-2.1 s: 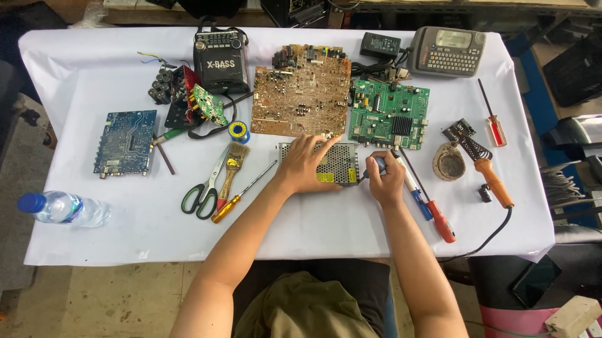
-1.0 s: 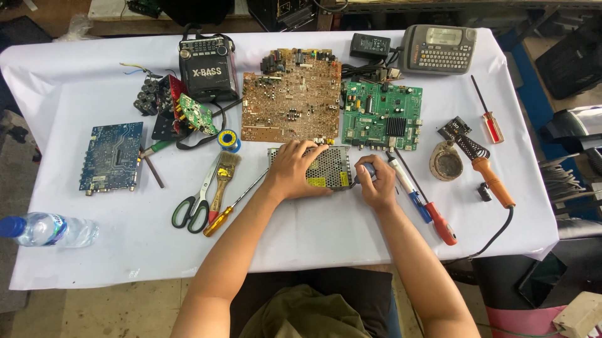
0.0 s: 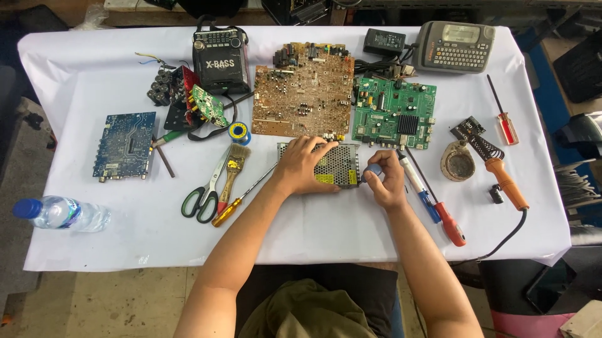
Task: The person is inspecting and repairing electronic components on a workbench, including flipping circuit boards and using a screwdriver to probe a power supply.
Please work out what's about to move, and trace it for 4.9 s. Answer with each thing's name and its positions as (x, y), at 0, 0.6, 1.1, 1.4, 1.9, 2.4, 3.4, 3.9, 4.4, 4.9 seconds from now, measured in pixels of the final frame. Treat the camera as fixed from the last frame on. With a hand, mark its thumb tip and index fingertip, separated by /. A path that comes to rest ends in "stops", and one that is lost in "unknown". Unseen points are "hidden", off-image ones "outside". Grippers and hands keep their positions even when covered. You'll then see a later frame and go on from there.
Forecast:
right hand: (367, 170)/(373, 160) (366, 170)/(368, 163) (370, 174)/(363, 153) (382, 172)/(367, 166) (374, 171)/(368, 159) (381, 162)/(368, 162) (378, 170)/(362, 170) (378, 161)/(362, 166) (374, 159)/(370, 151) (371, 163)/(366, 159)

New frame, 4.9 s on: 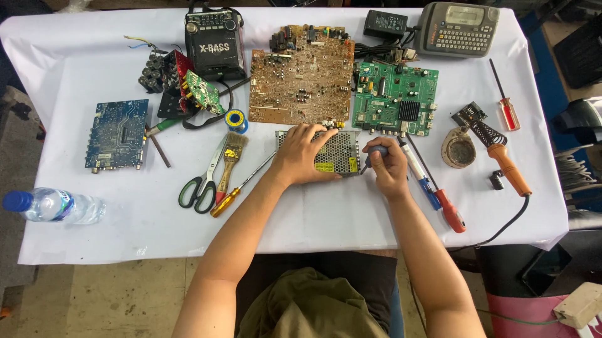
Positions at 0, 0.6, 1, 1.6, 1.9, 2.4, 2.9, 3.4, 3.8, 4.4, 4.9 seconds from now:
stubby blue screwdriver: (373, 156) (374, 157) (375, 158) (375, 168) (377, 174) (373, 170) (371, 166) (369, 165) (364, 166) (379, 156) (371, 159)
right hand: (373, 149)/(368, 145) (371, 151)/(369, 148) (373, 154)/(372, 151) (361, 169)/(368, 164) (360, 185)/(370, 184) (367, 174)/(369, 159) (386, 154)/(372, 162) (368, 169)/(372, 151) (371, 160)/(363, 159) (372, 154)/(381, 149) (361, 158)/(368, 157)

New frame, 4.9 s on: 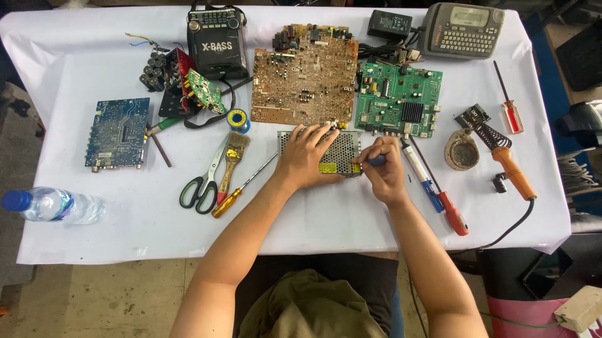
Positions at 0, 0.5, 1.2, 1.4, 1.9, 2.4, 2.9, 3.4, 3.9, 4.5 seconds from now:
stubby blue screwdriver: (374, 161) (375, 172) (372, 175) (381, 171) (382, 172) stops
right hand: (364, 160)/(372, 159) (361, 176)/(365, 171) (378, 163)/(369, 175) (393, 153)/(385, 170) (385, 159)/(387, 172) (380, 164)/(386, 176) (382, 169)/(389, 180) (379, 170)/(388, 181) (378, 170)/(386, 181) (362, 171)/(371, 165)

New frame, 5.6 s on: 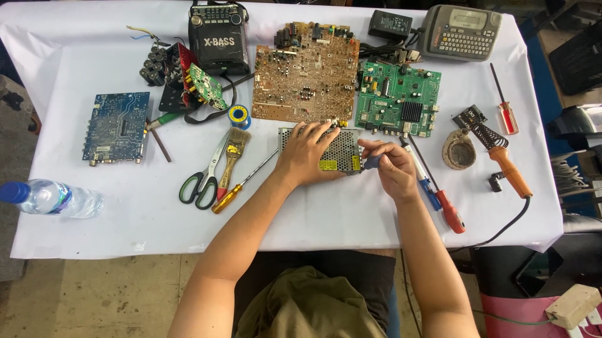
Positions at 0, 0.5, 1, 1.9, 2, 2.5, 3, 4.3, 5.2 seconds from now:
stubby blue screwdriver: (372, 163) (366, 167) (372, 159) (373, 159) (373, 159) (369, 163) (375, 160) (382, 154) (390, 152)
right hand: (382, 157)/(375, 157) (357, 172)/(362, 161) (363, 164)/(370, 158) (365, 164)/(374, 161) (366, 164)/(375, 161) (361, 169)/(370, 166) (367, 167)/(377, 164) (376, 158)/(385, 157) (381, 149)/(389, 147)

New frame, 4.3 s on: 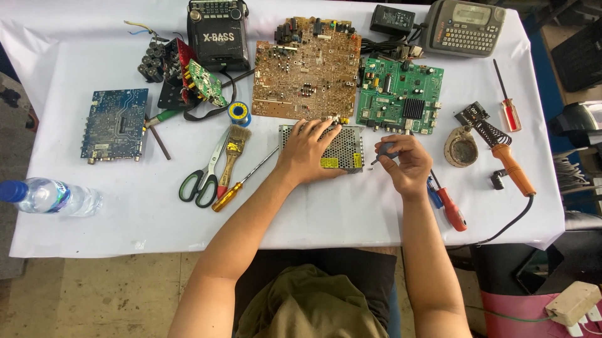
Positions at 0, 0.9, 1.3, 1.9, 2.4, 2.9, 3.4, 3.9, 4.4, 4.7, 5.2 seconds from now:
stubby blue screwdriver: (385, 151) (393, 149) (400, 145) (403, 144) (398, 146) (404, 144) (409, 141) (402, 142) (399, 143) (401, 143) (386, 154)
tiny metal screw: (370, 168) (374, 161) (380, 158) (376, 168) hidden hidden hidden hidden hidden hidden hidden
left hand: (349, 174)/(340, 126) (348, 175)/(339, 127) (348, 175)/(340, 127) (348, 174)/(339, 127) (348, 175)/(340, 128) (346, 175)/(339, 128) (346, 175)/(340, 128) (348, 177)/(342, 127) (304, 179)/(310, 125) (305, 170)/(306, 129) (302, 174)/(305, 131)
right hand: (378, 155)/(388, 153) (384, 145)/(392, 144) (393, 140)/(401, 140) (399, 138)/(406, 133) (393, 139)/(400, 134) (401, 140)/(408, 131) (406, 135)/(414, 128) (403, 135)/(409, 128) (400, 137)/(400, 128) (397, 138)/(391, 131) (369, 147)/(364, 140)

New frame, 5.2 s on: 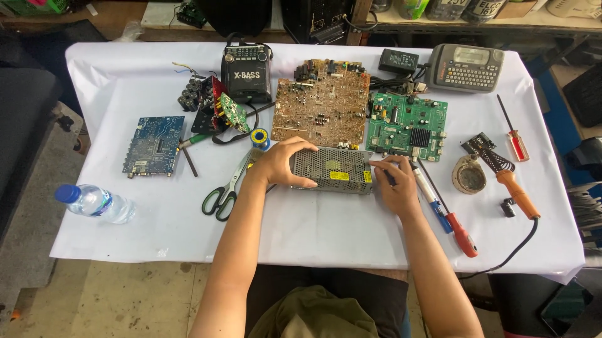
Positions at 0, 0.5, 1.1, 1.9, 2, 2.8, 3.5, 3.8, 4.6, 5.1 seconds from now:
stubby blue screwdriver: (391, 176) (387, 182) (390, 181) (400, 168) (408, 154) (392, 151) (379, 152) stops
perforated metal power supply cover: (332, 170) (328, 170) (332, 167) (350, 148) (363, 126) (348, 129) (242, 92) (239, 109) (236, 123) (235, 129)
left hand: (312, 189)/(316, 152) (311, 187)/(314, 152) (318, 175)/(319, 152) (273, 140)/(310, 133) (272, 141)/(305, 129) (320, 151)/(300, 116) (232, 113)/(216, 112) (222, 110)/(210, 112) (226, 129)/(176, 112) (247, 127)/(226, 102)
right hand: (376, 168)/(371, 162) (367, 180)/(365, 167) (377, 171)/(373, 166) (387, 152)/(388, 151) (398, 140)/(397, 142) (384, 135)/(380, 144) (368, 140)/(368, 135) stops

